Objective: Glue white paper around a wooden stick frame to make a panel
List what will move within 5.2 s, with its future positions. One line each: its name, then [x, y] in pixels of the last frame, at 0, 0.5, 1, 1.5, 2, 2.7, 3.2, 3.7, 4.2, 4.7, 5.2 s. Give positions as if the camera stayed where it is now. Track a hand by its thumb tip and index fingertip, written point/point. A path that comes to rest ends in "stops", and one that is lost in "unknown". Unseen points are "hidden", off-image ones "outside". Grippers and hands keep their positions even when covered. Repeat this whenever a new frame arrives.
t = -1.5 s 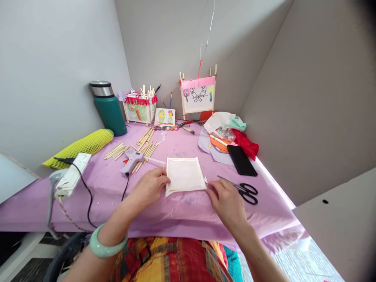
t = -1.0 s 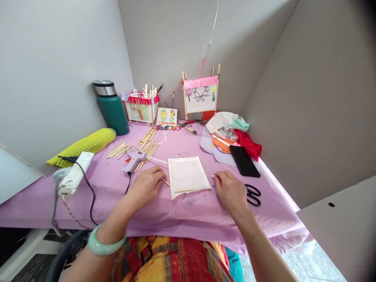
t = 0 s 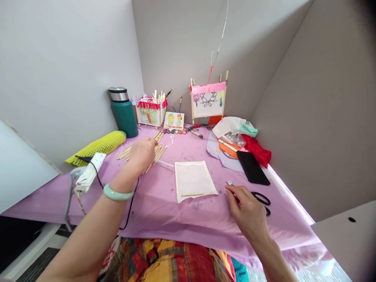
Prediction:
white paper panel with stick frame: [194, 179] [194, 179] [195, 178] [196, 178] [195, 177] [194, 176] [195, 176] [195, 175] [195, 174] stops
left hand: [152, 146]/[156, 145] [151, 152]/[154, 151] [176, 179]/[182, 185] [190, 201]/[192, 199] [195, 204]/[195, 203] [195, 202]/[194, 201] [194, 201]/[196, 202] [193, 202]/[195, 201] [190, 199]/[192, 195] [191, 195]/[191, 197] [190, 194]/[191, 197]
right hand: [230, 191]/[226, 187] [222, 194]/[220, 192] [219, 187]/[219, 187] [216, 197]/[211, 189] [204, 198]/[199, 197] [201, 200]/[200, 200] [200, 200]/[196, 197] [197, 198]/[197, 200] [195, 196]/[194, 197] [195, 193]/[196, 196] [196, 193]/[195, 195]

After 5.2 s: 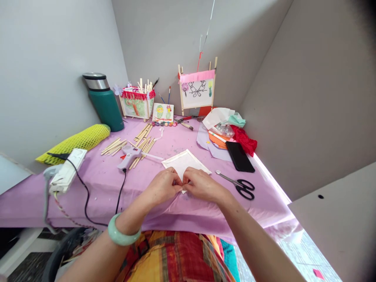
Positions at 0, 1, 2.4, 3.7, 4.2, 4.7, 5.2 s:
black-handled scissors: [239, 186] [240, 192] [193, 221] [182, 215] [184, 216] [184, 211] [186, 218]
right hand: [186, 185]/[186, 187] [249, 197]/[246, 197] [201, 221]/[186, 227] [184, 216]/[176, 215] [184, 215]/[178, 217] [185, 208]/[177, 211] [184, 218]/[180, 214]

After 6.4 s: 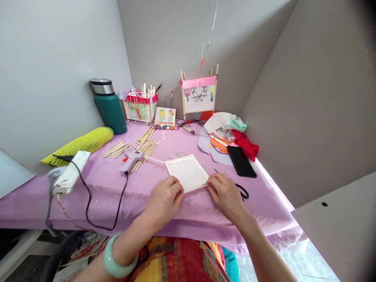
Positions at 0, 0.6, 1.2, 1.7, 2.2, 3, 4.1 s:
left hand: [182, 192]/[183, 195] [166, 198]/[169, 195] [169, 196]/[171, 193] [164, 180]/[165, 181] [138, 164]/[139, 152] [170, 194]/[171, 197] [176, 194]/[180, 192]
right hand: [209, 185]/[208, 186] [208, 199]/[207, 198] [207, 196]/[207, 198] [208, 194]/[207, 197] [208, 194]/[207, 197] [209, 196]/[208, 198] [206, 190]/[207, 196]

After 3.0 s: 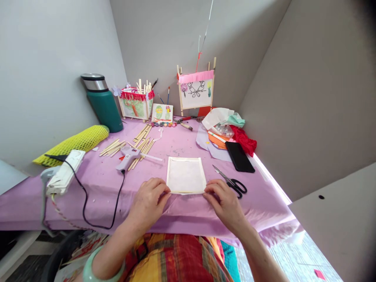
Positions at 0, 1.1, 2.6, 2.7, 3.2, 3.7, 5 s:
left hand: [168, 192]/[169, 194] [174, 191]/[178, 189] [184, 199]/[189, 191] [185, 200]/[189, 190] [170, 191]/[176, 189] [172, 194]/[178, 190] [166, 191]/[172, 190]
right hand: [208, 192]/[206, 194] [204, 187]/[206, 192] [195, 191]/[192, 193] [195, 191]/[192, 193] [195, 191]/[192, 193] [217, 187]/[212, 184] [205, 191]/[200, 192]

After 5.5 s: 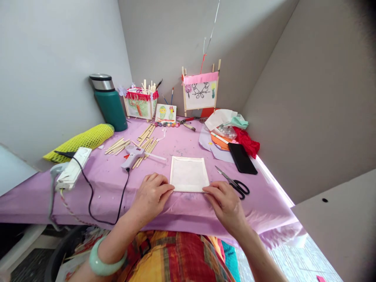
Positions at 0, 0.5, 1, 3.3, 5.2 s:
black-handled scissors: [234, 183] [234, 183] [232, 184] [209, 163] [209, 163]
lavender hot glue gun: [134, 155] [134, 155] [134, 155] [241, 207] hidden
white power strip: [75, 168] [75, 168] [75, 168] hidden [51, 211]
left hand: [171, 188]/[175, 189] [171, 189]/[175, 188] [149, 172]/[151, 163] [159, 188]/[164, 185] [45, 205]/[67, 186]
right hand: [209, 193]/[204, 189] [204, 192]/[200, 191] [240, 191]/[237, 185] [232, 208]/[217, 210] unknown

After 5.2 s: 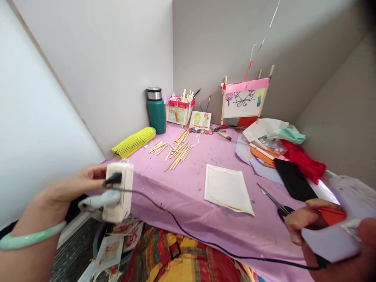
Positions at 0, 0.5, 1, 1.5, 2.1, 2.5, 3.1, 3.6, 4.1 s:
lavender hot glue gun: hidden [294, 199] [269, 187] [283, 204] [278, 207] [276, 206] [287, 220] [280, 242] [272, 241]
white power strip: [118, 192] [149, 138] [149, 139] [150, 140] [151, 140] [153, 140] [153, 140] [158, 141] [158, 141]
left hand: [114, 186]/[124, 174] [151, 133]/[146, 135] unknown

